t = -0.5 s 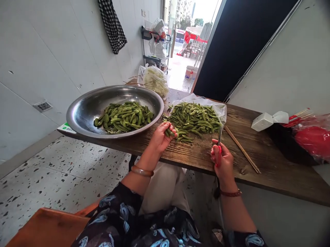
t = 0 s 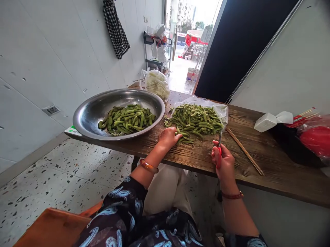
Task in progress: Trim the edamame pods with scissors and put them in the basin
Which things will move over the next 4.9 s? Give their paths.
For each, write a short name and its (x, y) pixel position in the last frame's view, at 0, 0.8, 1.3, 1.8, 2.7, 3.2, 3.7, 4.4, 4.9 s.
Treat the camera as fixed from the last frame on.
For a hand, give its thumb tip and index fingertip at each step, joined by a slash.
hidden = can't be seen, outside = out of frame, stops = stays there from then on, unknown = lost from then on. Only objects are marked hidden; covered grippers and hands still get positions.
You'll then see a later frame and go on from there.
red-handled scissors: (220, 148) (208, 152) (197, 149) (199, 153) (198, 149) (197, 150) (200, 149) (204, 147) (201, 150)
green edamame pod: hidden (187, 138) (187, 143) (186, 143) (188, 140) (187, 141) (171, 136) hidden hidden
green edamame pod: hidden hidden hidden hidden hidden hidden hidden (178, 134) (188, 140)
left hand: (180, 135)/(177, 134) (191, 137)/(195, 138) (194, 144)/(195, 145) (195, 144)/(193, 144) (190, 140)/(186, 141) (188, 138)/(185, 139) (174, 127)/(172, 130) (188, 134)/(186, 136) (192, 142)/(191, 141)
right hand: (214, 148)/(213, 142) (203, 152)/(205, 144) (192, 153)/(195, 142) (195, 155)/(196, 146) (192, 152)/(196, 143) (192, 154)/(194, 145) unknown

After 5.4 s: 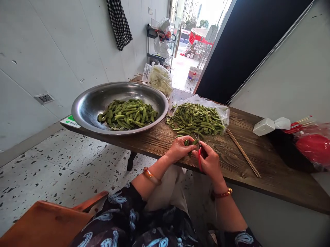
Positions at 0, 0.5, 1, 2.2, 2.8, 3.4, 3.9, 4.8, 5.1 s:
red-handled scissors: (200, 149) (201, 151) (204, 154) (207, 151) (218, 147) (211, 151) (198, 149) (200, 151) (200, 151)
green edamame pod: (190, 143) (191, 143) (189, 140) (189, 139) (177, 134) hidden hidden hidden hidden
left hand: (198, 146)/(196, 145) (198, 147)/(196, 146) (188, 135)/(183, 136) (187, 134)/(183, 136) (184, 138)/(180, 138) (193, 141)/(190, 140) (196, 145)/(197, 144) (194, 143)/(192, 142) (186, 135)/(182, 134)
right hand: (194, 152)/(198, 142) (197, 154)/(198, 145) (198, 158)/(202, 148) (201, 152)/(201, 144) (214, 148)/(211, 142) (206, 151)/(205, 143) (193, 153)/(195, 142) (195, 153)/(196, 145) (194, 154)/(197, 145)

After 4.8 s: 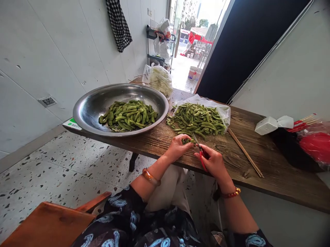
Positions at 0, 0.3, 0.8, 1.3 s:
green edamame pod: (188, 141) (185, 137) (183, 137) (182, 137)
left hand: (194, 143)/(192, 142) (186, 135)/(182, 134) stops
right hand: (196, 154)/(197, 145) (195, 154)/(198, 145) (189, 151)/(192, 142) (195, 151)/(197, 143)

